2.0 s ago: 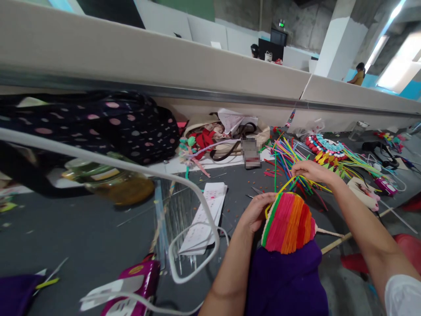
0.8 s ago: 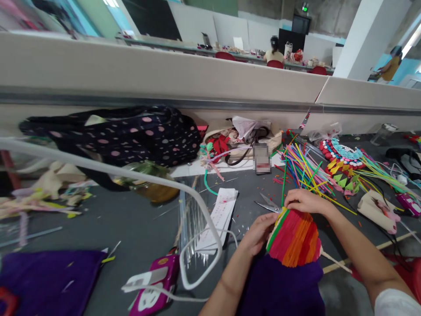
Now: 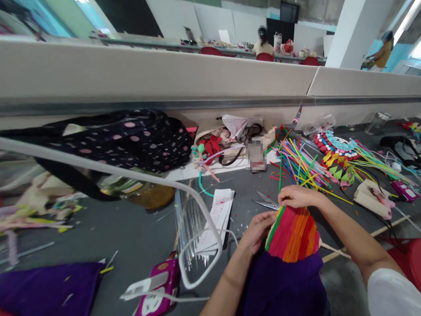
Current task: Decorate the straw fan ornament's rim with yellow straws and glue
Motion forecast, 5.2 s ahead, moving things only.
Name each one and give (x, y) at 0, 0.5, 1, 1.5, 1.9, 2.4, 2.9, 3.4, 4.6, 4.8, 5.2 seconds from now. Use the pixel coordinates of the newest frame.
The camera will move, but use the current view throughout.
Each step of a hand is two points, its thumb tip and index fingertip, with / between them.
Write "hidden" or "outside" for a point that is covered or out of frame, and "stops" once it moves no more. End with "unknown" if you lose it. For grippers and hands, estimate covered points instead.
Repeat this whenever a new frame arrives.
pair of yellow straws: (280, 211) (282, 210) (284, 205) (288, 202) (291, 200) (292, 200) stops
left hand: (279, 216)/(283, 214) (281, 218)/(283, 220) (280, 220)/(280, 221) (278, 221)/(278, 221) (278, 221)/(278, 222) (276, 219)/(277, 220) (274, 219)/(273, 219) (273, 219)/(273, 219) (270, 218)/(269, 219) stops
right hand: (284, 204)/(283, 208) (285, 206)/(284, 210) (287, 201)/(285, 206) (297, 200)/(295, 204) (300, 205)/(300, 209) (303, 208)/(299, 209) (307, 209)/(305, 210) (307, 213)/(305, 214) (310, 218)/(312, 219) stops

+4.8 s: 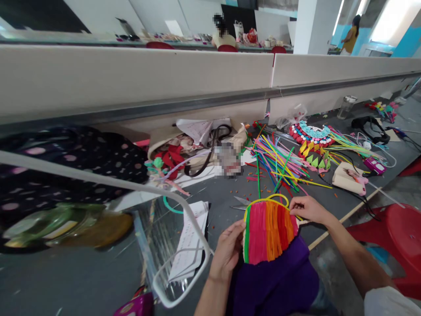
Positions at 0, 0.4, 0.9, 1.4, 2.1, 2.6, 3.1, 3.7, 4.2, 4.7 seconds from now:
striped straw fan ornament: (270, 232) (269, 231) (267, 230) (266, 230) (265, 231) (267, 232) (268, 233) (266, 240) stops
left hand: (248, 224)/(249, 224) (247, 224)/(247, 223) (247, 223)/(247, 223) (251, 215)/(251, 215) (256, 206)/(258, 205) (256, 206)/(259, 206) (257, 208)/(259, 209) (258, 209)/(261, 210) (258, 209)/(263, 210) (255, 208)/(258, 211)
right hand: (290, 213)/(292, 214) (291, 214)/(293, 213) (292, 214)/(292, 217) (294, 229)/(296, 227) (292, 241)/(290, 240) (292, 243)/(290, 241) (292, 242)/(292, 209) (283, 201)/(278, 199) (268, 205)/(268, 205) (271, 202)/(271, 203)

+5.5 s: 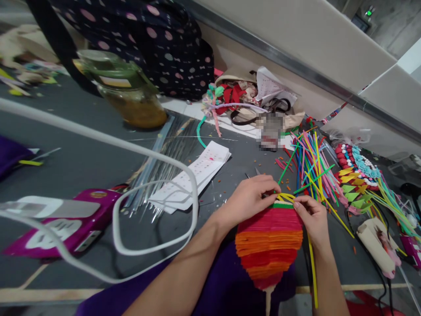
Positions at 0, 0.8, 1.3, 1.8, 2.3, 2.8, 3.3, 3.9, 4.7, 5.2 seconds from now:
left hand: (278, 195)/(281, 198) (274, 196)/(279, 200) (274, 213)/(278, 201) (275, 212)/(288, 194) (277, 213)/(284, 206) (277, 213)/(283, 207) (281, 214)/(284, 207) (287, 204)/(279, 215) (282, 205)/(278, 214) (279, 202)/(275, 211)
right hand: (295, 204)/(292, 203) (295, 203)/(293, 204) (298, 204)/(296, 206) (308, 205)/(303, 205) (310, 207)/(303, 206) (308, 208)/(301, 207) (296, 212)/(287, 205) (293, 213)/(282, 207) (293, 212)/(285, 209) (301, 209)/(294, 207)

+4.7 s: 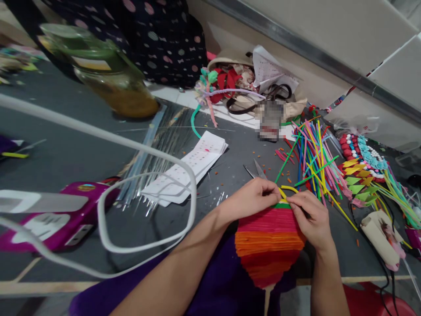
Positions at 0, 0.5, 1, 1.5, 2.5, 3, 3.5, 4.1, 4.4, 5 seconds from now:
striped straw fan ornament: (270, 243) (269, 239) (267, 232) (267, 230) (267, 229) (268, 233) (267, 235) stops
pair of yellow straws: (290, 189) (292, 191) (293, 191) (296, 191) (297, 191) (299, 191) (294, 189) (293, 190) (295, 191) (288, 192)
left hand: (281, 199)/(277, 208) (279, 196)/(274, 204) (273, 189)/(270, 196) (272, 187)/(268, 194) (272, 187)/(269, 195) (275, 190)/(272, 196) (276, 192)/(271, 197) (273, 190)/(271, 198) (273, 186)/(271, 196) (277, 193)/(274, 200)
right hand: (293, 206)/(284, 202) (301, 202)/(294, 200) (305, 199)/(301, 197) (304, 201)/(302, 195) (303, 199)/(299, 194) (326, 185)/(325, 183) (320, 195)/(306, 190) (314, 194)/(300, 188) (315, 195)/(301, 188) (299, 193)/(291, 188)

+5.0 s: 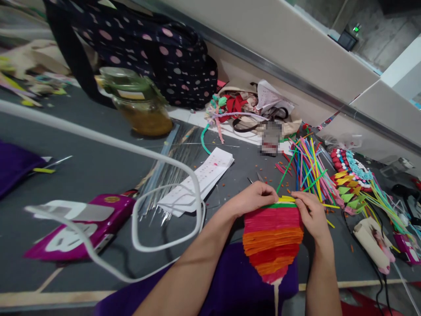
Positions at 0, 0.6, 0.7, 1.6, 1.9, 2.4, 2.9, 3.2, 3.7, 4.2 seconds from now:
right hand: (298, 201)/(291, 196) (299, 201)/(294, 201) (300, 200)/(294, 202) (290, 204)/(285, 204) (293, 203)/(287, 205) (292, 204)/(286, 207) (289, 204)/(284, 207) (289, 203)/(284, 206) (291, 204)/(285, 206) (299, 201)/(293, 203)

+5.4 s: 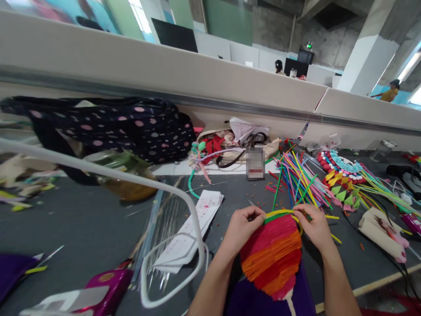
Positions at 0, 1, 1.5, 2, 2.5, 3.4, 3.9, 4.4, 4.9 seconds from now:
striped straw fan ornament: (272, 255) (271, 253) (271, 248) (273, 247) (274, 250) (278, 252) stops
pair of yellow straws: (285, 212) (281, 210) (279, 205) (280, 205) (280, 209) (287, 211) (289, 211) (292, 210) (299, 216)
right hand: (296, 212)/(292, 212) (294, 212)/(295, 215) (295, 209)/(293, 211) (296, 209)/(294, 211) (293, 207)/(289, 205) (295, 209)/(289, 213) (301, 213)/(298, 215) (300, 216)/(300, 214) (302, 220)/(303, 220)

